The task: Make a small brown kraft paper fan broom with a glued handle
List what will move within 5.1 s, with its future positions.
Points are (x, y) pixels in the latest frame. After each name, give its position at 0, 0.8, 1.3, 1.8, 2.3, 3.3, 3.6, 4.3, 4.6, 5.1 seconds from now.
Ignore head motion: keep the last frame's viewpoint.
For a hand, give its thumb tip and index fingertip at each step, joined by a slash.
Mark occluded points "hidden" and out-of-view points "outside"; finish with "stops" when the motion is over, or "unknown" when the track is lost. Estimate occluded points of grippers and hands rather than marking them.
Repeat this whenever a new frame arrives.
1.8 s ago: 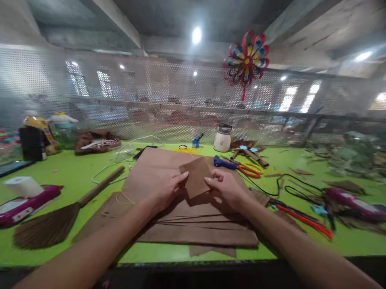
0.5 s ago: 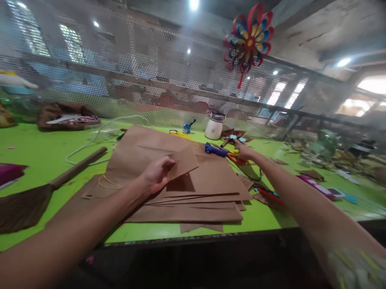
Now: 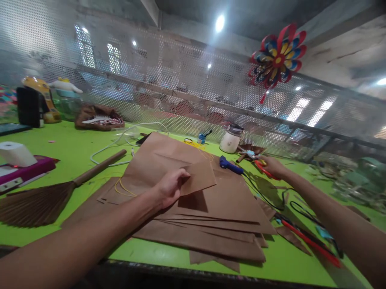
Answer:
small brown kraft paper square: (198, 177) (196, 170) (200, 175) (204, 176) (203, 177) (208, 184) (208, 184) (208, 184) (211, 188) (214, 198)
scissors with red and yellow handles: (257, 163) (269, 245) (259, 237) (248, 224) (248, 225) (243, 220) (243, 217) (260, 194) (266, 171) (268, 186)
left hand: (190, 176)/(198, 173) (186, 173)/(192, 168) (192, 177)/(195, 172) (196, 181)/(202, 171) (196, 181)/(202, 172) (201, 189)/(209, 174) (200, 188)/(209, 174) (201, 187)/(206, 176) (204, 190)/(210, 178) (206, 197)/(214, 186)
right hand: (259, 167)/(255, 159) (264, 219)/(252, 234) (255, 208)/(246, 239) (251, 195)/(228, 214) (246, 200)/(230, 222) (244, 199)/(225, 217) (242, 199)/(227, 218) (252, 187)/(247, 198) (264, 174)/(265, 168) (252, 179)/(249, 171)

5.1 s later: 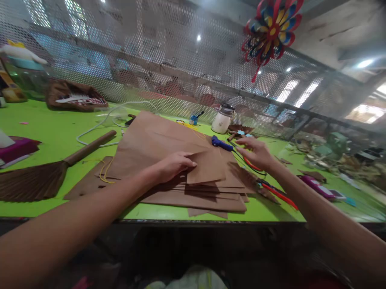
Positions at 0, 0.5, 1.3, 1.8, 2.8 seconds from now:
small brown kraft paper square: (206, 167) (205, 166) (268, 217) (267, 213) (248, 211)
large brown kraft paper sheet: (166, 148) (166, 148) (175, 146) stops
stack of brown kraft paper sheets: (187, 195) (187, 195) (212, 181) (210, 175) (209, 184)
left hand: (198, 167)/(205, 158) (202, 166)/(205, 166) (204, 185)/(210, 184) (203, 176)/(204, 179) (207, 192)/(206, 188)
right hand: (239, 151)/(236, 146) (218, 173)/(208, 169) (283, 221)/(263, 214) (269, 209)/(256, 207) (278, 214)/(261, 201)

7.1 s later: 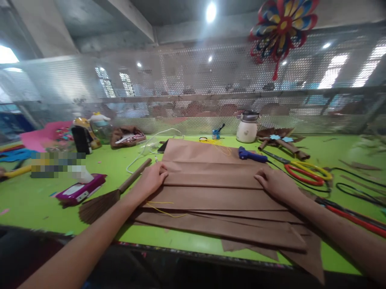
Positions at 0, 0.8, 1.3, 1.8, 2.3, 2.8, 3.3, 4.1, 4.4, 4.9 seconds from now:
right hand: (256, 175)/(259, 179) (257, 176)/(260, 179) (257, 175)/(263, 176) (260, 173)/(259, 175) (248, 176)/(249, 175) (218, 178)/(237, 178) (224, 181)/(241, 179) (228, 192)/(219, 188) (238, 202)/(237, 184) (261, 200)/(262, 182)

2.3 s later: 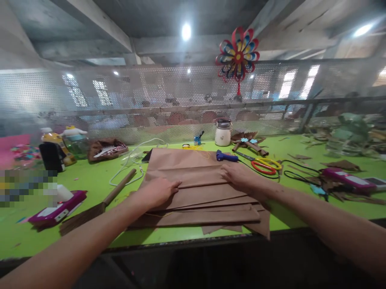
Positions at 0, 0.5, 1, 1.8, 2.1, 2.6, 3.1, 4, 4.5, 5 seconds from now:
left hand: (176, 188)/(181, 182) (188, 182)/(174, 187) (195, 184)/(179, 187) (196, 188)/(199, 188) (206, 195)/(202, 191) (208, 197)/(203, 190) (204, 202)/(192, 194) (164, 201)/(156, 200) (162, 202)/(150, 206) (163, 205)/(152, 204)
right hand: (222, 175)/(224, 174) (199, 180)/(215, 178) (204, 182)/(218, 179) (207, 190)/(200, 188) (214, 196)/(214, 183) (232, 192)/(234, 178) (238, 197)/(236, 186) (238, 192)/(238, 183) (239, 195)/(239, 187) (232, 189)/(235, 187)

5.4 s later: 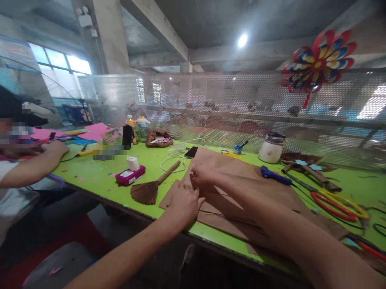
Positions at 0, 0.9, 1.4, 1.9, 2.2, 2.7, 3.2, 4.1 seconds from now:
long brown kraft paper strip: hidden (235, 205) (235, 205) (235, 204) (237, 204) (216, 194) (215, 200) hidden
left hand: (205, 199)/(197, 191) (185, 181)/(188, 185) (180, 186)/(190, 187) (183, 187)/(191, 187) (182, 187)/(189, 186) (184, 187)/(189, 187) (199, 175)/(199, 177) (212, 183)/(216, 178)
right hand: (193, 177)/(194, 178) (194, 188)/(192, 191) (193, 194)/(193, 198) (195, 195)/(195, 200) (198, 199)/(199, 204) (212, 206)/(209, 212) (219, 211)/(217, 214) unknown

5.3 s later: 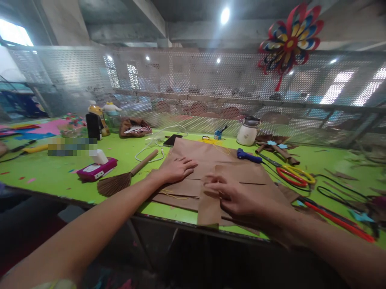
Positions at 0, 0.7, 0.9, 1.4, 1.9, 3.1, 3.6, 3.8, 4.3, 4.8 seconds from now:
long brown kraft paper strip: (210, 202) (205, 202) (201, 202) (196, 204) (205, 210) (237, 223) (247, 224) (253, 227) (296, 248) (284, 239)
left hand: (193, 171)/(198, 164) (197, 171)/(203, 167) (196, 171)/(204, 168) (196, 171)/(204, 169) (196, 171)/(204, 168) (215, 171)/(212, 169) (218, 172)/(220, 168) stops
right hand: (218, 199)/(205, 192) (212, 185)/(202, 182) (215, 185)/(204, 183) (213, 184)/(202, 182) (220, 189)/(207, 189) (232, 182)/(224, 179) (239, 188)/(227, 182) (247, 194)/(233, 187) (288, 227)/(264, 209) (266, 190)/(250, 179)

